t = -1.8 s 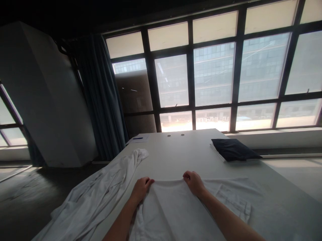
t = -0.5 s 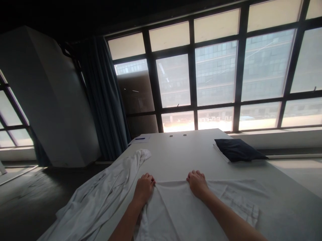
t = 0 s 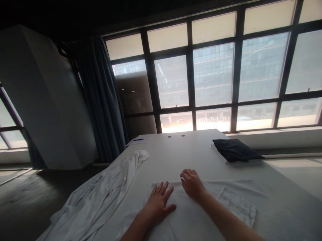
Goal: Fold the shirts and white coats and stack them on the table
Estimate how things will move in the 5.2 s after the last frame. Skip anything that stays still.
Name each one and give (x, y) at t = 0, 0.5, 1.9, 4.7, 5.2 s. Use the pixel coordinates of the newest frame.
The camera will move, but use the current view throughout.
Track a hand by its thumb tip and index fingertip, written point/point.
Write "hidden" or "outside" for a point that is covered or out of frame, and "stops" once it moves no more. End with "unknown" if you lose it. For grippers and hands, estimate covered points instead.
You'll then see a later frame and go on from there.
white shirt: (185, 214) (190, 213) (182, 195) (182, 190) (182, 191)
left hand: (176, 208)/(174, 188) (167, 204)/(165, 186) (159, 190)/(157, 179) unknown
right hand: (182, 183)/(180, 180) (202, 190)/(199, 177) (207, 171)/(206, 167) (244, 186)/(246, 191) (247, 188)/(250, 195)

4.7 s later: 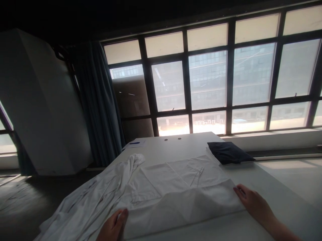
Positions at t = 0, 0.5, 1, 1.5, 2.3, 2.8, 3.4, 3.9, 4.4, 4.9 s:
right hand: (234, 187)/(236, 193) (237, 190)/(240, 196) (237, 189)/(240, 195) (238, 189)/(241, 195) (238, 189)/(239, 193) (238, 189)/(240, 193) (240, 189)/(240, 192) (187, 213)/(180, 198) (213, 197)/(212, 185) (232, 200)/(231, 189)

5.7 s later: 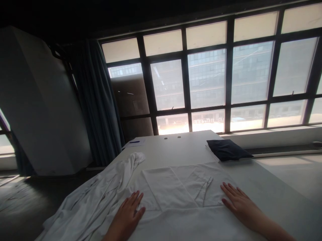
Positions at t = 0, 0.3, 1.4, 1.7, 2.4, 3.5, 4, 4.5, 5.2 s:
white shirt: (179, 206) (180, 218) (183, 211) (184, 215) (185, 217) (185, 214) stops
left hand: (145, 209)/(144, 194) (137, 212)/(134, 215) (142, 176)/(141, 180) (137, 189)/(135, 192) (178, 220)/(179, 208) (172, 210)/(173, 209) (171, 212)/(174, 210) (175, 212)/(176, 211) (172, 212)/(175, 192)

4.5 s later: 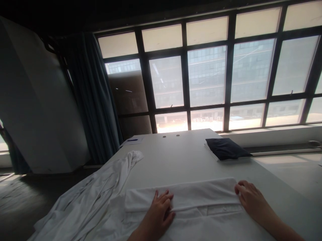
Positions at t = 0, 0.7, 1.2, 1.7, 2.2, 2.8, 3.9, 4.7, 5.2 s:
left hand: (172, 213)/(173, 212) (170, 212)/(173, 192) (172, 212)/(174, 192) (156, 203)/(158, 193) (127, 191)/(128, 191) (134, 189)/(134, 189) (134, 186)/(132, 190) (147, 188)/(154, 180) (157, 196)/(149, 183)
right hand: (242, 195)/(237, 194) (174, 200)/(173, 184) (200, 193)/(203, 179) (219, 189)/(222, 178) (219, 189)/(222, 178) unknown

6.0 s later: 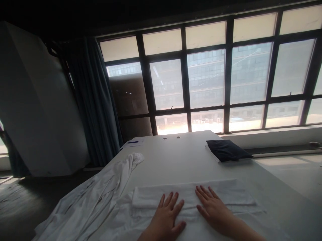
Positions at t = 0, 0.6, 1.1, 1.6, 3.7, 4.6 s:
white shirt: (185, 214) (185, 214) (185, 212) (185, 214) (203, 216) (206, 216)
left hand: (186, 228)/(186, 202) (177, 218)/(174, 193) (177, 211)/(179, 211) (176, 210)/(177, 209) (162, 209)/(157, 194) (146, 196)/(143, 199)
right hand: (198, 207)/(194, 190) (222, 190)/(217, 178) (208, 211)/(209, 211) (218, 210)/(220, 209) unknown

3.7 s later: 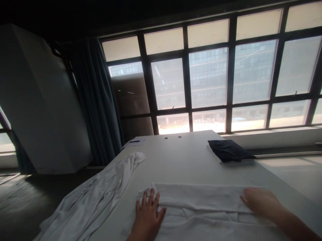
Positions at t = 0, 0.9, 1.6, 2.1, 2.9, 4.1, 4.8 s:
white shirt: (204, 216) (207, 217) (202, 213) (209, 212) (209, 215) (209, 216) (211, 211)
left hand: (163, 209)/(158, 194) (147, 195)/(144, 198) (157, 179)/(156, 181) (178, 183)/(179, 184) (172, 181)/(170, 188) (168, 182)/(165, 187) (159, 182)/(160, 186)

